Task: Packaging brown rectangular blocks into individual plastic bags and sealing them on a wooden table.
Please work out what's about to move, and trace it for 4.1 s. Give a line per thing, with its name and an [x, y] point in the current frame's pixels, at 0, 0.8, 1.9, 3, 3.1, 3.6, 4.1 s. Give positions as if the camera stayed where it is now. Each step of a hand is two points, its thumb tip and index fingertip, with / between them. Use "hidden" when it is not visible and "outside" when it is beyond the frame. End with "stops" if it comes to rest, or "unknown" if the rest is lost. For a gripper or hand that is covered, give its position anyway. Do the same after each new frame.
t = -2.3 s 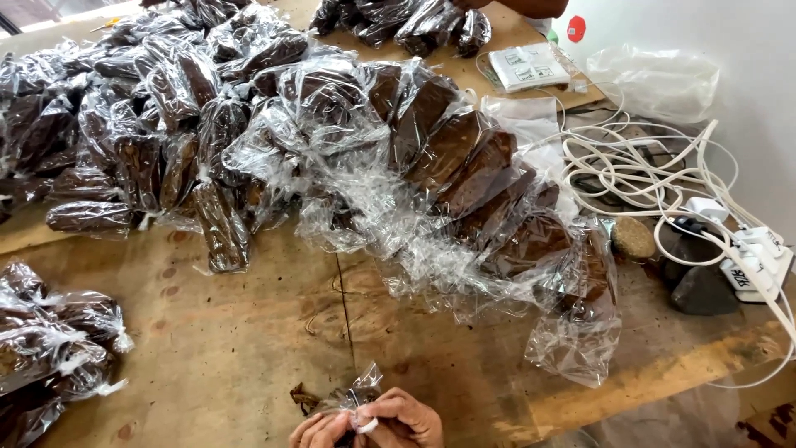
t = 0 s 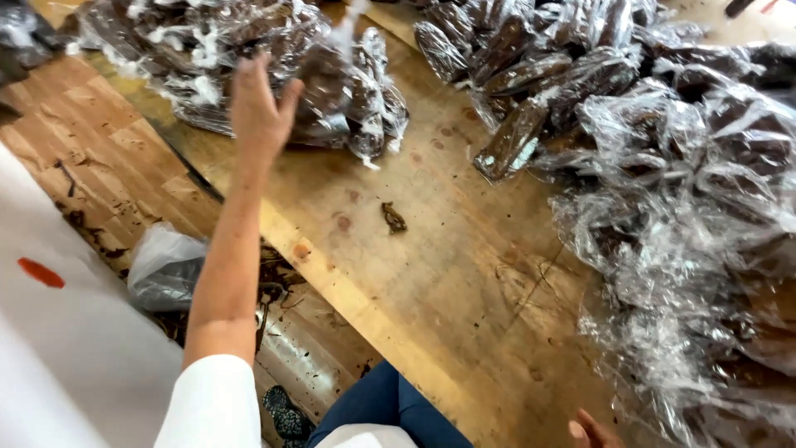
brown block in clear plastic bag: [323, 85] [330, 162] stops
brown block in clear plastic bag: hidden hidden outside [506, 380] [504, 384] [500, 378] [492, 370]
left hand: [301, 77]/[268, 53] [385, 200]/[378, 162] [401, 330]/[407, 305] [430, 324]/[427, 323] [412, 312]/[410, 310] [484, 399]/[500, 371] [445, 399]/[473, 320]
right hand: [576, 431]/[580, 412] [583, 437]/[591, 423] outside [472, 370]/[497, 337] [471, 371]/[498, 340] [502, 391]/[515, 362] [496, 384]/[511, 352]

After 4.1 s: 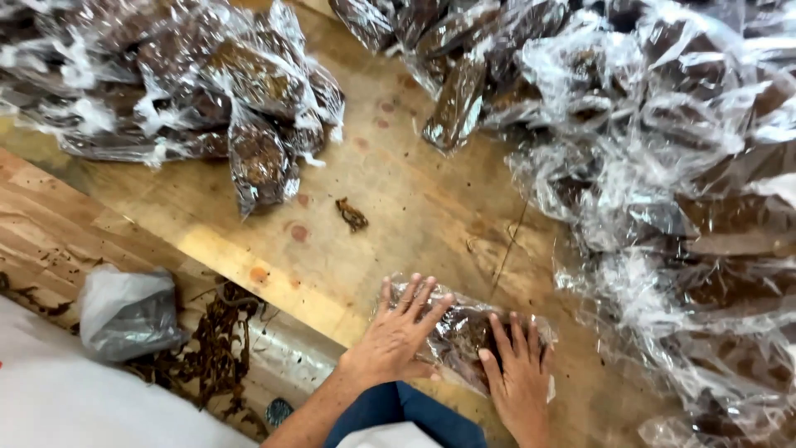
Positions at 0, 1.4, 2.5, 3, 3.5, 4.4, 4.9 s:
brown block in clear plastic bag: [478, 339] [513, 367] [530, 387] [534, 397] [537, 397] [531, 395] [542, 394]
left hand: [439, 377]/[449, 296] [480, 379]/[486, 380] unknown
right hand: [484, 351]/[493, 315] [429, 360]/[427, 331] [449, 350]/[458, 363] [438, 383]/[463, 387] [446, 373]/[454, 384] [450, 373]/[446, 373] [462, 394]/[468, 390]

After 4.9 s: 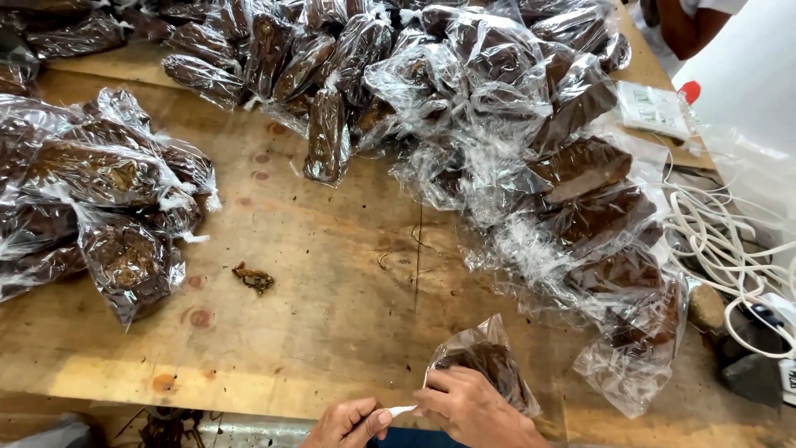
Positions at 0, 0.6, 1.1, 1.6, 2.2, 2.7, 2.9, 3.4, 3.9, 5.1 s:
brown block in clear plastic bag: [483, 376] [449, 392] [414, 409] [409, 382] [352, 413] [347, 405] [342, 407] [316, 410] [373, 428] [180, 217]
left hand: [391, 405]/[383, 435] [435, 432]/[443, 437] [416, 353]/[426, 332] [416, 342]/[402, 317] [411, 357]/[410, 355] [403, 361]/[407, 358] [407, 367]/[413, 366] [409, 365]/[412, 359] [372, 360]/[377, 355] [285, 366]/[288, 351]
right hand: [412, 409]/[417, 404] outside [432, 355]/[429, 347] [434, 334]/[426, 321] [435, 345]/[427, 340] [427, 361]/[424, 361] [435, 371]/[430, 377] [442, 352]/[433, 349] [422, 421]/[401, 355] [438, 387]/[431, 368]

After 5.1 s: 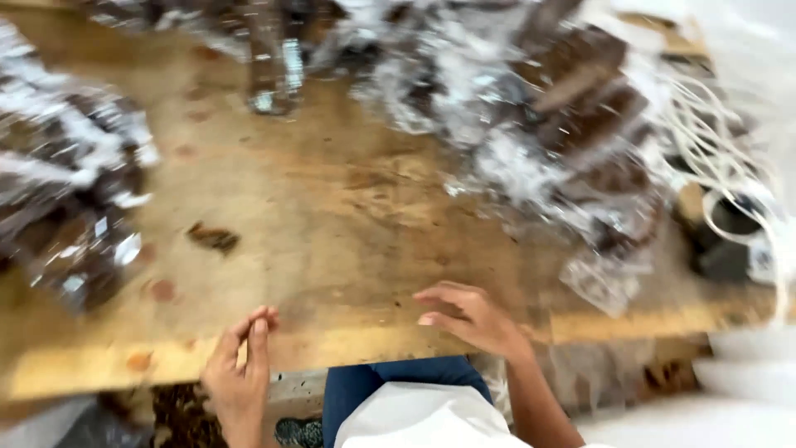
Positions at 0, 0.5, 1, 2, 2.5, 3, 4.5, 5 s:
brown block in clear plastic bag: [595, 124] [595, 124] [595, 124] [411, 311] [428, 282] [426, 283] [429, 282] [430, 313]
left hand: [258, 325]/[260, 309] [313, 332]/[318, 320] [347, 347]/[351, 337] [352, 325]/[348, 319] [251, 326]/[251, 325] [334, 312]/[302, 295] [415, 376]/[406, 366] [401, 387]/[391, 369]
right hand: [422, 319]/[413, 300] [406, 337]/[397, 316] [523, 185]/[530, 170] [403, 332]/[400, 302] [404, 344]/[406, 266] [396, 296]/[396, 251] [376, 296]/[375, 256] [390, 317]/[384, 301]

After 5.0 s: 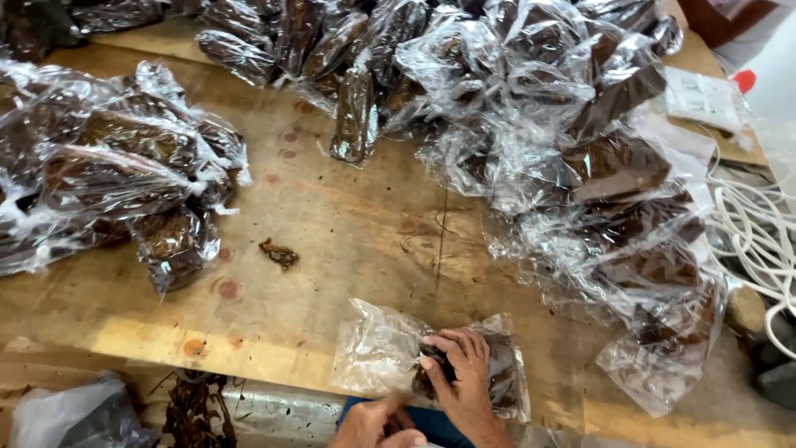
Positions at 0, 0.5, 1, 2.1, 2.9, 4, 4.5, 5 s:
brown block in clear plastic bag: [463, 367] [462, 360] [449, 371] [574, 334] [505, 344] stops
left hand: [425, 433]/[415, 414] [403, 377]/[399, 353] [405, 431]/[390, 391] [421, 406]/[416, 339] [412, 345]/[405, 345] [407, 377]/[390, 395] [399, 359]/[387, 366] [422, 388]/[427, 358]
right hand: [428, 357]/[424, 341] [406, 412]/[431, 310] [424, 357]/[408, 338] [523, 318]/[508, 310] [415, 359]/[424, 342] [410, 375]/[429, 377] [418, 361]/[439, 368] [421, 363]/[421, 364]

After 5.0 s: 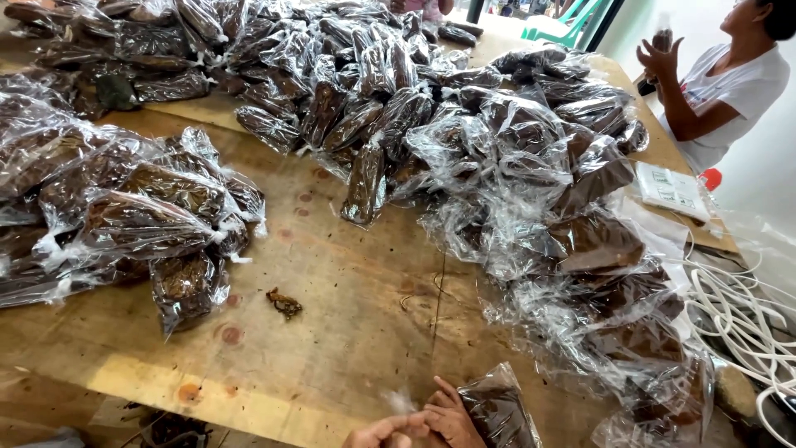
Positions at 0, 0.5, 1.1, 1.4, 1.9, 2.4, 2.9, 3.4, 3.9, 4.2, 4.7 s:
brown block in clear plastic bag: [500, 411] [503, 416] [469, 386] outside outside outside outside outside outside outside outside
left hand: [415, 447]/[422, 416] [399, 424]/[387, 421] [427, 437]/outside outside [427, 422]/[425, 423] [430, 435]/[432, 413] outside/[416, 422] outside/[404, 434] outside outside outside/[358, 409]
right hand: [415, 423]/[414, 424] [411, 423]/[419, 436] [459, 403]/[454, 387] outside outside [441, 445]/[432, 429] outside outside outside outside outside

